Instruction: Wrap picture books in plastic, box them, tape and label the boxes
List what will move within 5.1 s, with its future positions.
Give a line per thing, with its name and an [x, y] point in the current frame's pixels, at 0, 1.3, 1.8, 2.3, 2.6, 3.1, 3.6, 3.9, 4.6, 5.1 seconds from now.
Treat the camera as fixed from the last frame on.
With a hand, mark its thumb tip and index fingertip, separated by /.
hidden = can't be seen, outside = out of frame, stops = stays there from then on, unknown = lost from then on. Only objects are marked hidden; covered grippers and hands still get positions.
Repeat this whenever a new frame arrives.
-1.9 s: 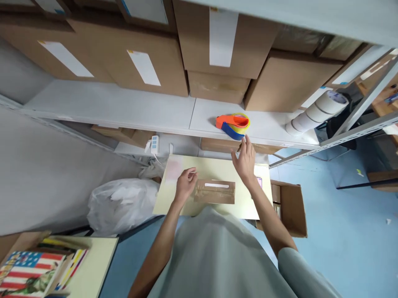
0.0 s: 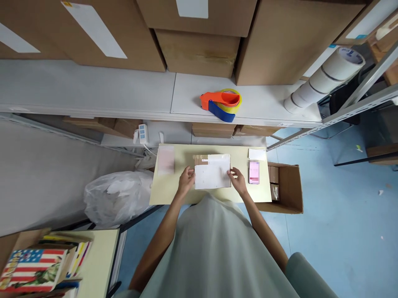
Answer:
pale pink plastic-wrapped picture book: [166, 160] [166, 160] [166, 157] [167, 157] [169, 156] [185, 161] [220, 170] [222, 174] [212, 174] [212, 174]
left hand: [195, 172]/[192, 165] [192, 176]/[190, 179] [168, 164]/[162, 163] [171, 162]/[164, 162] [167, 161]/[165, 161] [176, 168]/[175, 164] [208, 174]/[213, 172] [209, 177]/[216, 174] [194, 181]/[185, 169] [207, 190]/[199, 173]
right hand: [228, 170]/[230, 167] [235, 175]/[234, 180] [243, 175]/[245, 176] [249, 189]/[251, 189] [244, 179]/[246, 180] [226, 177]/[228, 165] [223, 184]/[227, 161] [222, 183]/[227, 162] [233, 177]/[239, 166] [221, 187]/[226, 175]

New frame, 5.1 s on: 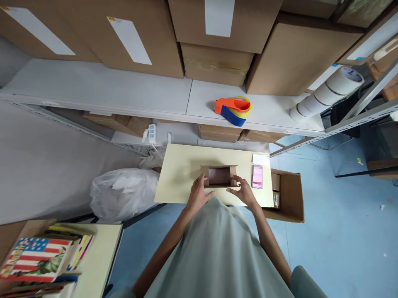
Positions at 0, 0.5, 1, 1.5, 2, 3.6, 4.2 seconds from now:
small cardboard box with white labels: [219, 176] [217, 174] [218, 177] [218, 179] [219, 180] [212, 183] [192, 182]
orange and blue tape dispenser: [233, 110] [233, 110] [233, 110] [233, 110] [233, 110] [230, 133] [219, 181]
left hand: [212, 191]/[205, 173] [204, 177]/[200, 164] [203, 179]/[204, 173] [211, 178]/[204, 175] [206, 177]/[202, 176] [199, 150]/[200, 147] [191, 180]/[196, 174]
right hand: [227, 187]/[231, 176] [232, 175]/[239, 169] [235, 178]/[235, 176] [221, 176]/[235, 168] [232, 179]/[241, 176] [225, 142]/[233, 133] [217, 191]/[221, 177]

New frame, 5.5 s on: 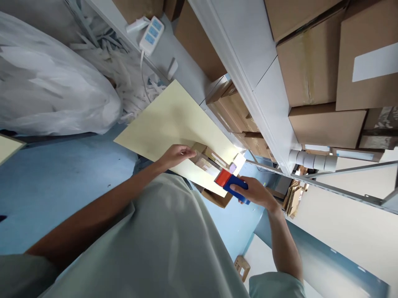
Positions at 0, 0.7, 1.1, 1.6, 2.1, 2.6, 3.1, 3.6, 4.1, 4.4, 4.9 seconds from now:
orange and blue tape dispenser: [233, 185] [221, 169] [221, 171] [222, 173] [226, 175] [218, 171] [213, 170] [235, 183] [225, 177] [223, 177] [221, 169]
left hand: [198, 154]/[194, 155] [198, 153]/[199, 154] [197, 162]/[198, 147] [205, 164]/[213, 157] [202, 166]/[209, 156] [201, 165]/[205, 152] [206, 156]/[201, 158] [203, 154]/[198, 157] [203, 153]/[197, 157] [203, 153]/[198, 156] [204, 155]/[199, 152]
right hand: [229, 185]/[236, 190] [211, 165]/[225, 176] [211, 168]/[224, 178] [213, 169]/[225, 179] [220, 175]/[229, 183] [218, 172]/[222, 177] [217, 170]/[217, 170] [236, 182]/[238, 188] [227, 178]/[228, 179] [223, 177]/[223, 177] unknown

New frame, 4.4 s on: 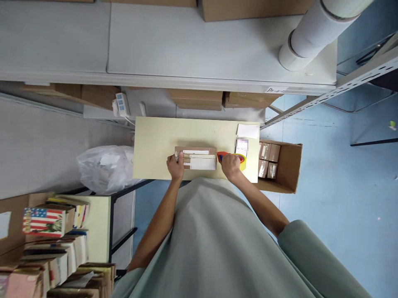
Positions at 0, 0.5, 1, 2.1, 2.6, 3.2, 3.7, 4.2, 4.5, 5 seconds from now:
small cardboard box with white labels: [196, 158] [197, 159] [173, 142] [169, 148] stops
orange and blue tape dispenser: [231, 161] [216, 155] [199, 148] [209, 170] [213, 169] [217, 168] [205, 171] [206, 168] [203, 163] [202, 162]
left hand: [180, 153]/[181, 158] [180, 154]/[177, 154] [156, 153]/[151, 144] [165, 176]/[168, 176] [191, 180]/[192, 178] [188, 175]/[190, 175] [170, 172]/[172, 171] [171, 153]/[171, 155] [180, 138]/[179, 140] [182, 140]/[182, 140]

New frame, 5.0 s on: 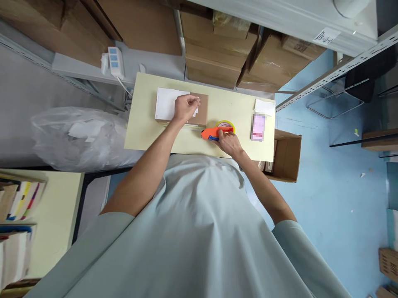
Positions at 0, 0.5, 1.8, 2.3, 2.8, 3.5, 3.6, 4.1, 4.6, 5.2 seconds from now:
small cardboard box with white labels: [182, 108] [182, 108] [185, 116] [184, 115] [174, 121] [177, 117] [179, 121] [181, 122] [179, 111] [180, 112]
orange and blue tape dispenser: [218, 132] [219, 132] [214, 139] [223, 121] [214, 130] [211, 128] [221, 118] [218, 117] [208, 136] [221, 119]
left hand: [200, 99]/[199, 101] [200, 103]/[200, 103] [206, 117]/[208, 119] [205, 116]/[206, 119] [186, 98]/[170, 89] [196, 116]/[198, 106] [197, 123]/[202, 113] [195, 109]/[184, 100] [201, 128]/[203, 125] [199, 128]/[203, 125]
right hand: [213, 138]/[219, 132] [214, 138]/[220, 132] [217, 142]/[210, 140] [224, 124]/[221, 121] [218, 133]/[212, 129] [215, 132]/[210, 130] [222, 122]/[219, 120] [219, 121]/[216, 118] [208, 141]/[203, 142] [221, 124]/[219, 122]

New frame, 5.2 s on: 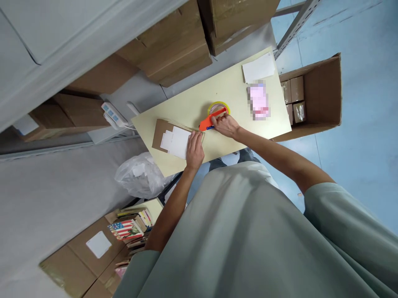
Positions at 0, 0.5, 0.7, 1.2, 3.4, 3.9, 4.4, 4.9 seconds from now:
small cardboard box with white labels: [177, 140] [175, 142] [172, 144] [160, 171] [204, 133] [203, 134] [198, 132] [198, 132]
orange and blue tape dispenser: [215, 116] [200, 116] [206, 117] outside outside stops
left hand: [199, 143]/[201, 134] [201, 142]/[203, 133] [198, 139]/[202, 134] [141, 107]/[153, 106] [182, 145]/[188, 143] [185, 136]/[188, 133] [241, 91]/[236, 101] [242, 76]/[240, 84]
right hand: [216, 123]/[215, 119] [195, 127]/[195, 123] [202, 125]/[206, 121] outside [219, 140]/[227, 129] [233, 125]/[237, 116] [265, 85]/[263, 84] [265, 70]/[267, 76]

